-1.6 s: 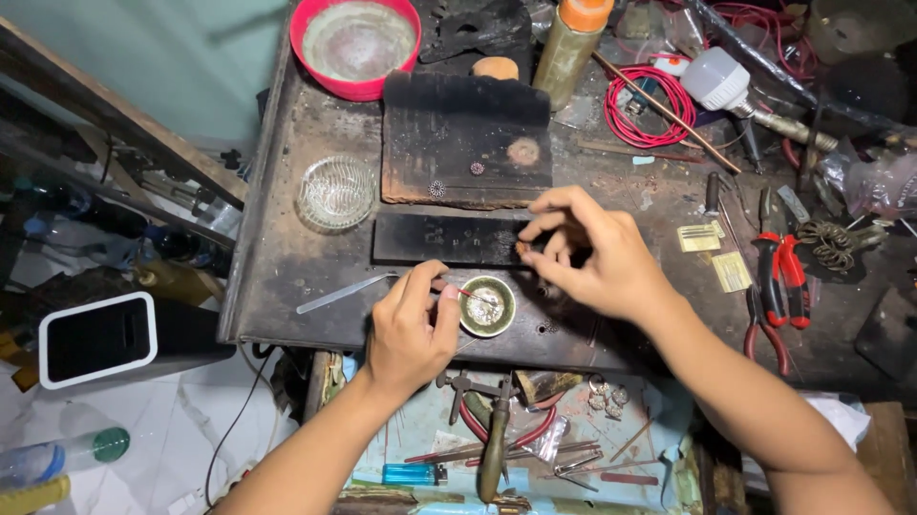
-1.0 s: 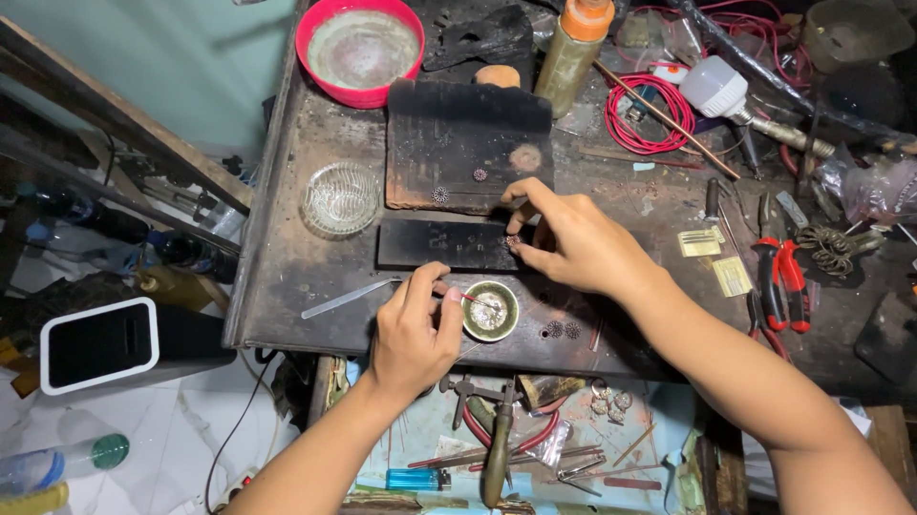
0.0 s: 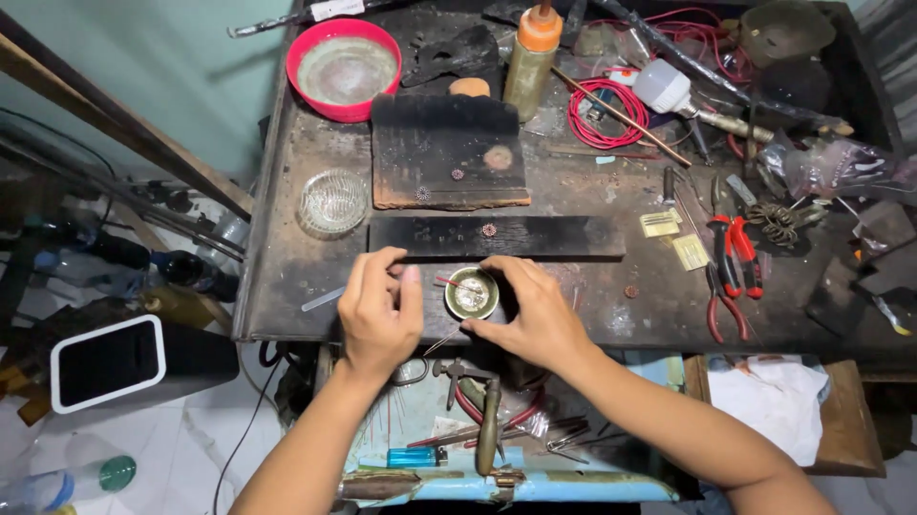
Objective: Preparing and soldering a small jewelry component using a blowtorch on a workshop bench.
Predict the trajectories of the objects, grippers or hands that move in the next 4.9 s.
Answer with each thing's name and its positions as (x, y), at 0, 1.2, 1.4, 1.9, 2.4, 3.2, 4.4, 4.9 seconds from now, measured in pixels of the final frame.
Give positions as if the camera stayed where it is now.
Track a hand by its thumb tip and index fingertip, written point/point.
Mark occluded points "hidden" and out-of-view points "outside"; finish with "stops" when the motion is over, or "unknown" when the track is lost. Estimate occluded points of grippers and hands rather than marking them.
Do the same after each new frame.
small green flux cup: (471, 293) (412, 295) stops
thin red flux brush: (453, 283) (396, 286) stops
metal blowtorch with hose: hidden hidden hidden hidden (31, 322) (516, 331) (511, 351) (475, 340)
blue lighter: (417, 456) (417, 456) (417, 456) (417, 456) (417, 456) (419, 395) (493, 328) (411, 387)
light blue tool drawer: (504, 426) (496, 394) stops
left hand: (410, 269)/(407, 258) (494, 436)/(489, 428) (464, 423)/(444, 389) (143, 231)/(147, 238) (66, 352)/(93, 350) (421, 394)/(415, 386) (484, 302)/(494, 338) (461, 403)/(453, 376)
right hand: (471, 324)/(485, 267) (475, 312)/(479, 301) (515, 337)/(538, 356) (525, 375)/(533, 382) (494, 384)/(488, 366) (508, 409)/(496, 390) (494, 434)/(524, 364) (461, 425)/(478, 355)

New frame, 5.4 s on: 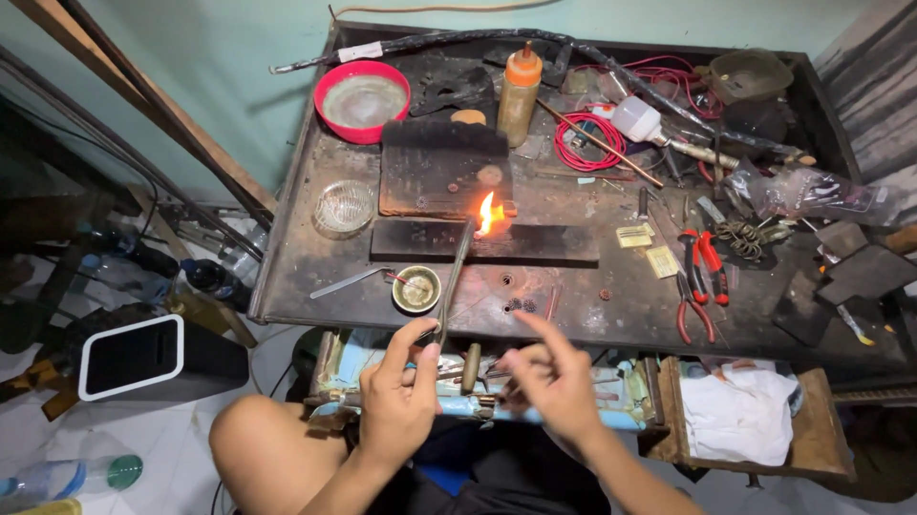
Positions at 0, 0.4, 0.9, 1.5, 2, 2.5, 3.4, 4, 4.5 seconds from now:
metal blowtorch with hose: (449, 303) (449, 299) (449, 302) (443, 292) (448, 298) (449, 299) (451, 294) (438, 288) (431, 283)
left hand: (431, 351)/(436, 325) (433, 352)/(437, 325) (432, 354)/(437, 329) (426, 351)/(431, 324) (432, 353)/(437, 328) (432, 353)/(437, 329) (435, 351)/(441, 325) (424, 338)/(426, 312) (418, 329)/(420, 304)
right hand: (506, 360)/(512, 316) (552, 293)/(549, 287) (519, 354)/(523, 357) (478, 423)/(497, 403) (479, 458)/(492, 435) (573, 285)/(575, 305) (562, 292)/(561, 307) (560, 291)/(560, 308) (555, 295)/(558, 309)

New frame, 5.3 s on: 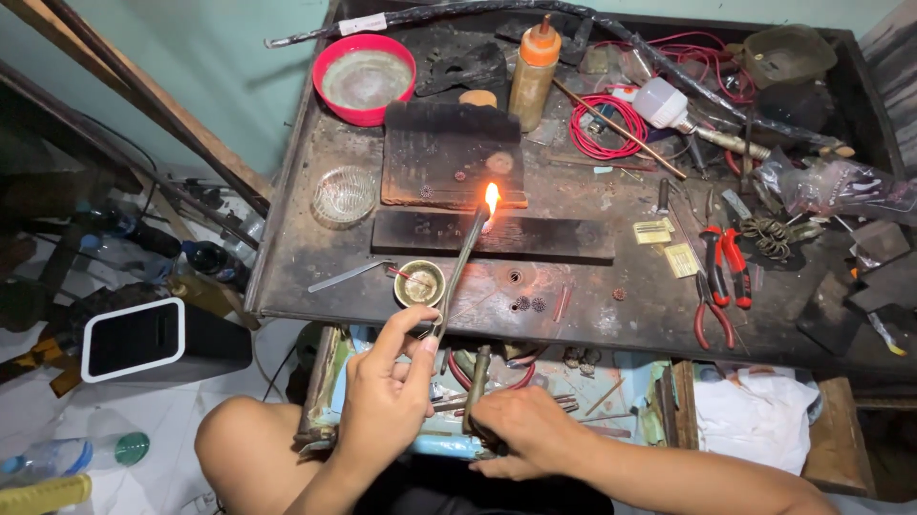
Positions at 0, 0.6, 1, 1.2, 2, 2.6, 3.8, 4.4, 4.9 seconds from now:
metal blowtorch with hose: (450, 292) (500, 316) (500, 315) (497, 314) (441, 307) (418, 283) (451, 305) (370, 278) (384, 262)
light blue tool drawer: (484, 398) (487, 373) stops
left hand: (430, 344)/(440, 319) (473, 380)/(489, 341) (473, 382)/(490, 342) (467, 384)/(488, 343) (420, 363)/(425, 338) (405, 318)/(405, 291) (424, 366)/(434, 343) (358, 312)/(355, 288) (367, 290)/(365, 257)
right hand: (471, 467)/(492, 430) (494, 396)/(539, 384) (557, 322)/(582, 346) (570, 307)/(593, 337) (569, 306)/(592, 338) (572, 303)/(577, 325) stops

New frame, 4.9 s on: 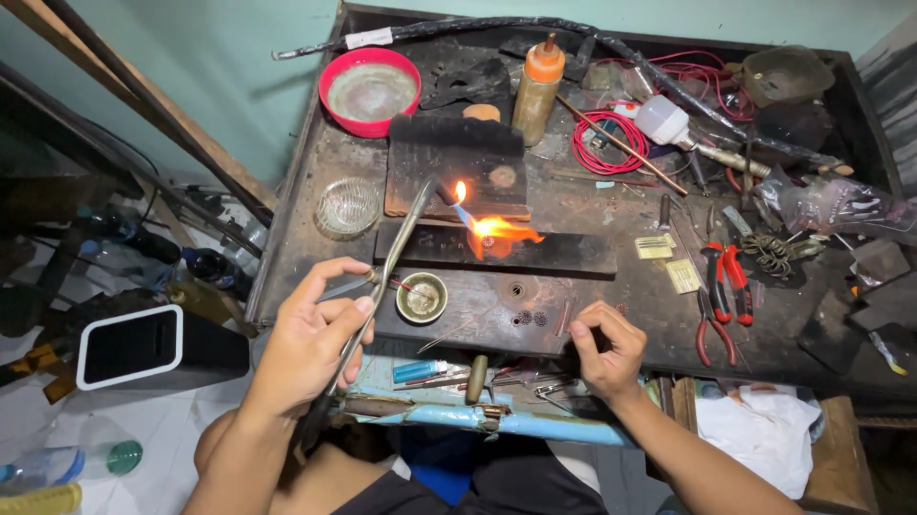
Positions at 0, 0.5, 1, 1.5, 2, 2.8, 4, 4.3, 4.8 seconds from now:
metal blowtorch with hose: (385, 272) (465, 295) (508, 337) (507, 346) (505, 347) (502, 349) (443, 336) (429, 331) (387, 319)
left hand: (368, 300)/(366, 266) (434, 347)/(450, 322) (464, 413)/(496, 368) (468, 415)/(497, 380) (475, 409)/(495, 381) (472, 413)/(490, 387) (437, 399)/(433, 374) (423, 392)/(418, 368) (381, 367)/(373, 342)

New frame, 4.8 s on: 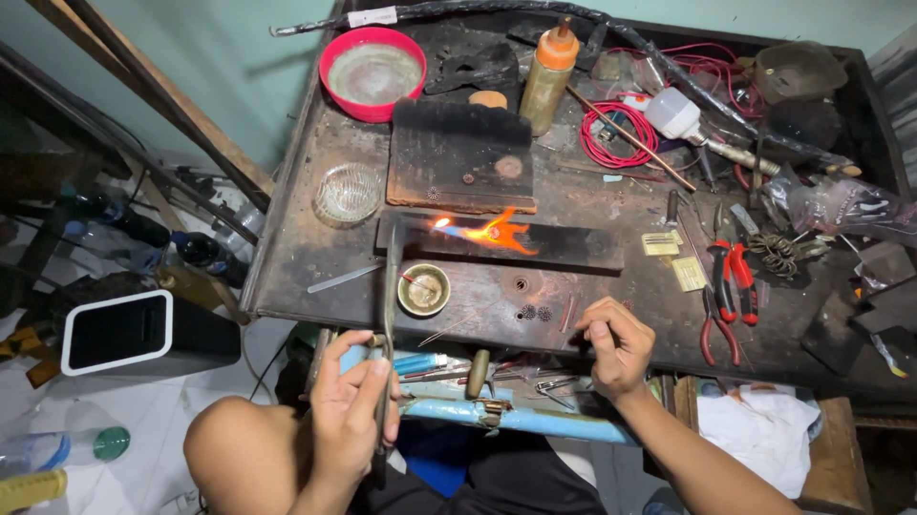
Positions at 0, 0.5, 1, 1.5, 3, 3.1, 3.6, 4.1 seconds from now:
metal blowtorch with hose: (388, 315) (354, 280) (349, 260) (378, 240) (506, 327) (493, 328) (397, 266) (422, 305)
left hand: (381, 364)/(373, 338) (341, 321)/(333, 291) (328, 285)/(323, 250) (361, 261)/(362, 223) (464, 398)/(490, 358) (461, 384)/(480, 354) (380, 296)/(377, 265) (404, 354)/(404, 327)

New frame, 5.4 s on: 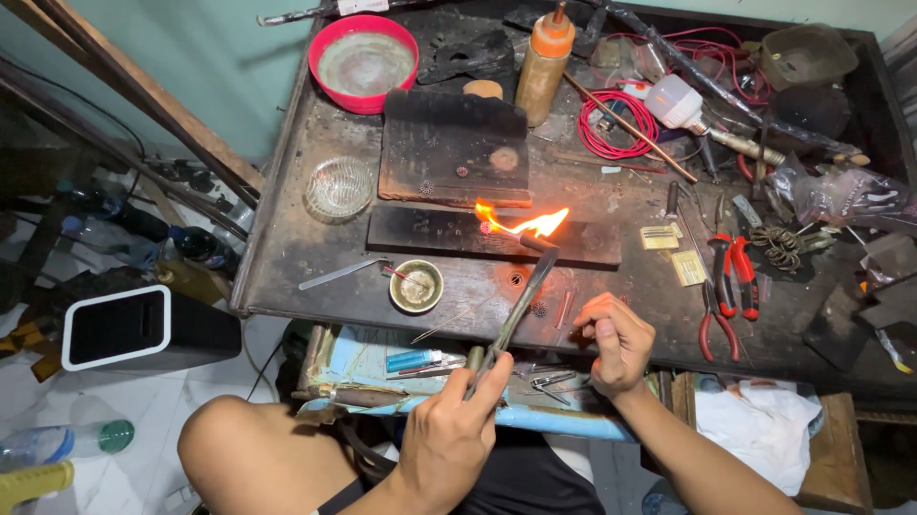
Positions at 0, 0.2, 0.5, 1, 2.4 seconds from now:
metal blowtorch with hose: (507, 330) (505, 333) (504, 335) (477, 325) (306, 288)
left hand: (476, 400)/(508, 360) (477, 402)/(507, 362) (473, 405)/(504, 364) (454, 380)/(465, 357) (295, 298)/(277, 279)

